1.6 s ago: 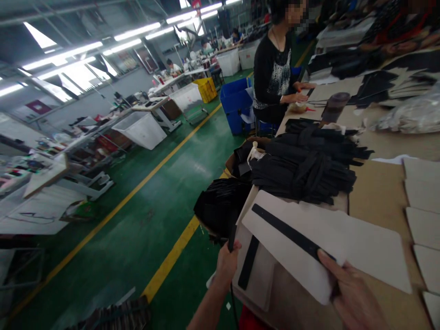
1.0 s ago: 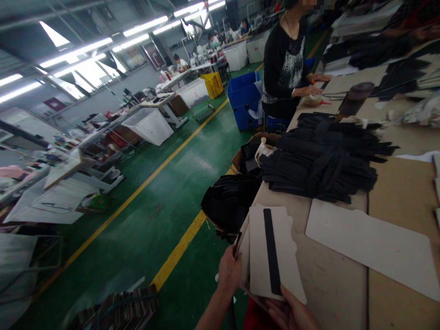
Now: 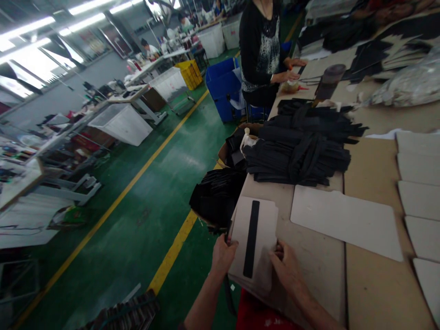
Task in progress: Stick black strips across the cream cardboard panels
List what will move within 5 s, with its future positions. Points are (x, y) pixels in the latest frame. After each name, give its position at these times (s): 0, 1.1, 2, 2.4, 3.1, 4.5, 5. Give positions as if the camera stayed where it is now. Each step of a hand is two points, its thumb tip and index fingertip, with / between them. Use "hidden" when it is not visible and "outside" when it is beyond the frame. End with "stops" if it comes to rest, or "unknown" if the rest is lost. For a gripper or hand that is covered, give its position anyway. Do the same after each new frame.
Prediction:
cream cardboard panel with black strip: (253, 238) (263, 242) (285, 258) (301, 257) stops
stack of cream panels with strips: (252, 257) (266, 249) (286, 267) (287, 266) hidden hidden hidden
small bunch of black strips: (228, 233) (241, 248) (241, 236) (245, 227) (320, 231) (322, 238) (299, 207)
black strip: hidden hidden hidden hidden hidden (347, 259) (344, 231)
left hand: (234, 243)/(231, 240) (249, 268)/(246, 260) (245, 245)/(242, 237) (255, 236)/(252, 236) (342, 237)/(334, 249) (332, 262)/(319, 252) (307, 227)/(304, 225)
right hand: (271, 252)/(275, 243) (281, 246)/(272, 227) (331, 276)/(332, 261) (346, 268)/(338, 257) (352, 238)/(341, 229) (381, 258)/(379, 270) (398, 238)/(381, 240)

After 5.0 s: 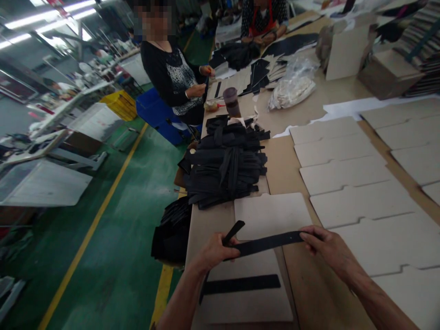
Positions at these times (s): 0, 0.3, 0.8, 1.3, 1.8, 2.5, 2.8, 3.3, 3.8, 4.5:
small bunch of black strips: (232, 234) (234, 232) (236, 213) (237, 211) (237, 211) (238, 211) (242, 222) (237, 212) (236, 212) (240, 210)
black strip: (269, 242) (270, 237) (270, 215) stops
left hand: (239, 255)/(240, 250) (239, 248)/(240, 245) (241, 222)/(241, 218) (240, 221)/(241, 216) (241, 219)/(242, 215) (241, 220)/(241, 216) (242, 231)/(246, 227) (240, 221)/(239, 218) (240, 220)/(238, 218) (240, 220)/(237, 214)
right hand: (301, 233)/(298, 234) (303, 228)/(305, 235) (301, 211)/(302, 212) (300, 212)/(302, 212) (301, 211)/(301, 211) (300, 210)/(302, 208) (299, 211)/(297, 213) stops

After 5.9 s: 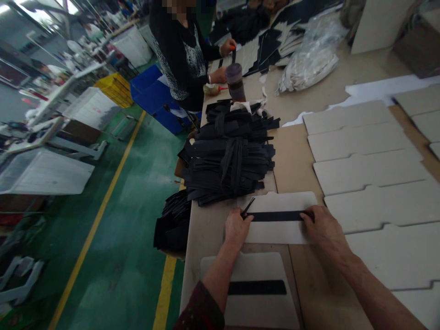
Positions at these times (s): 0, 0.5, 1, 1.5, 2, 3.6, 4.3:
small bunch of black strips: (247, 209) (247, 208) (241, 221) (235, 219) (205, 285) outside (392, 326)
cream cardboard panel: (279, 218) (279, 218) (279, 221) (282, 222) (256, 303) (240, 281) (240, 281)
black strip: (277, 216) (277, 214) (280, 216) (281, 219) (255, 294) (237, 277) (237, 277)
cream cardboard panel: (406, 302) (406, 302) (406, 302) (406, 302) (406, 302) (406, 302) (424, 319)
left hand: (250, 216)/(244, 215) (253, 216)/(244, 215) (239, 233)/(235, 225) (244, 229)/(242, 230) (208, 301)/(208, 304) outside outside/(383, 325)
right hand: (304, 213)/(305, 213) (303, 210)/(304, 211) (318, 227)/(320, 220) (320, 221)/(321, 224) (296, 297)/(298, 299) outside outside

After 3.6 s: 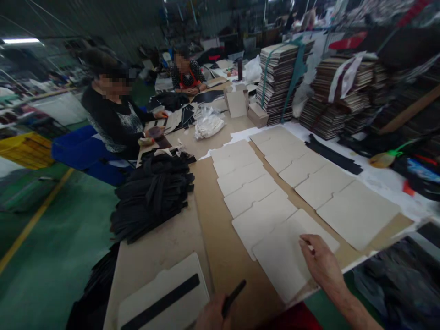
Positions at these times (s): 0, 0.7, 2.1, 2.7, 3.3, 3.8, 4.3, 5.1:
small bunch of black strips: (232, 298) (264, 268) (286, 246) (292, 240) stops
cream cardboard panel: (290, 254) (290, 261) (300, 250) stops
left hand: (238, 298)/(240, 301) (266, 281)/(260, 272) (283, 249)/(294, 261) (293, 243)/(301, 257) (295, 243)/(303, 258) (294, 243)/(303, 258) (296, 243)/(305, 257) (299, 243)/(302, 253)
right hand: (300, 242)/(299, 238) (319, 240)/(317, 230) (297, 242)/(292, 242) (309, 241)/(299, 235) (305, 242)/(295, 234) (304, 240)/(295, 233) (306, 237)/(298, 233) (301, 232)/(296, 233)

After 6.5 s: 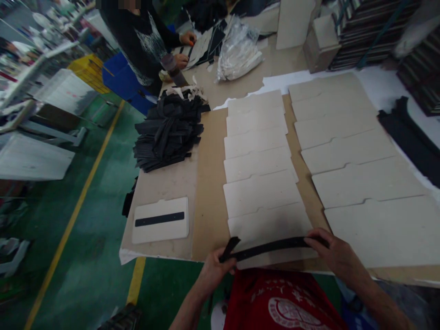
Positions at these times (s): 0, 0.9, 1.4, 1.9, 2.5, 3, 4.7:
small bunch of black strips: (229, 248) (231, 238) (232, 238) (232, 238) (234, 243) (236, 237) (243, 237)
black strip: (272, 246) (270, 234) stops
left hand: (237, 262)/(236, 263) (240, 246)/(236, 243) (240, 246)/(237, 242) (240, 245)/(238, 243) (237, 247)/(239, 251) (238, 242)/(238, 245) (242, 243)/(239, 244)
right hand: (305, 240)/(307, 242) (303, 224)/(305, 224) (303, 224)/(303, 223) (301, 225)/(303, 222) (301, 228)/(301, 225) stops

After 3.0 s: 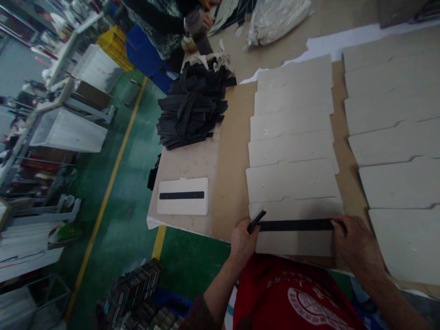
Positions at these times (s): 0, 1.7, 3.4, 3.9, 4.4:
small bunch of black strips: (255, 222) (262, 223) (150, 203) (158, 200) (155, 196)
cream cardboard panel: (296, 227) (296, 227) (180, 203) (184, 201) (183, 201)
black strip: (296, 225) (297, 225) (181, 201) (185, 200) (184, 199)
left hand: (257, 227)/(256, 230) (261, 228)/(258, 229) (157, 207)/(155, 208) (162, 202)/(160, 204) (160, 196)/(165, 200)
right hand: (334, 224)/(332, 221) (329, 224)/(334, 221) (197, 201)/(203, 205) (204, 198)/(209, 186) (217, 203)/(216, 205)

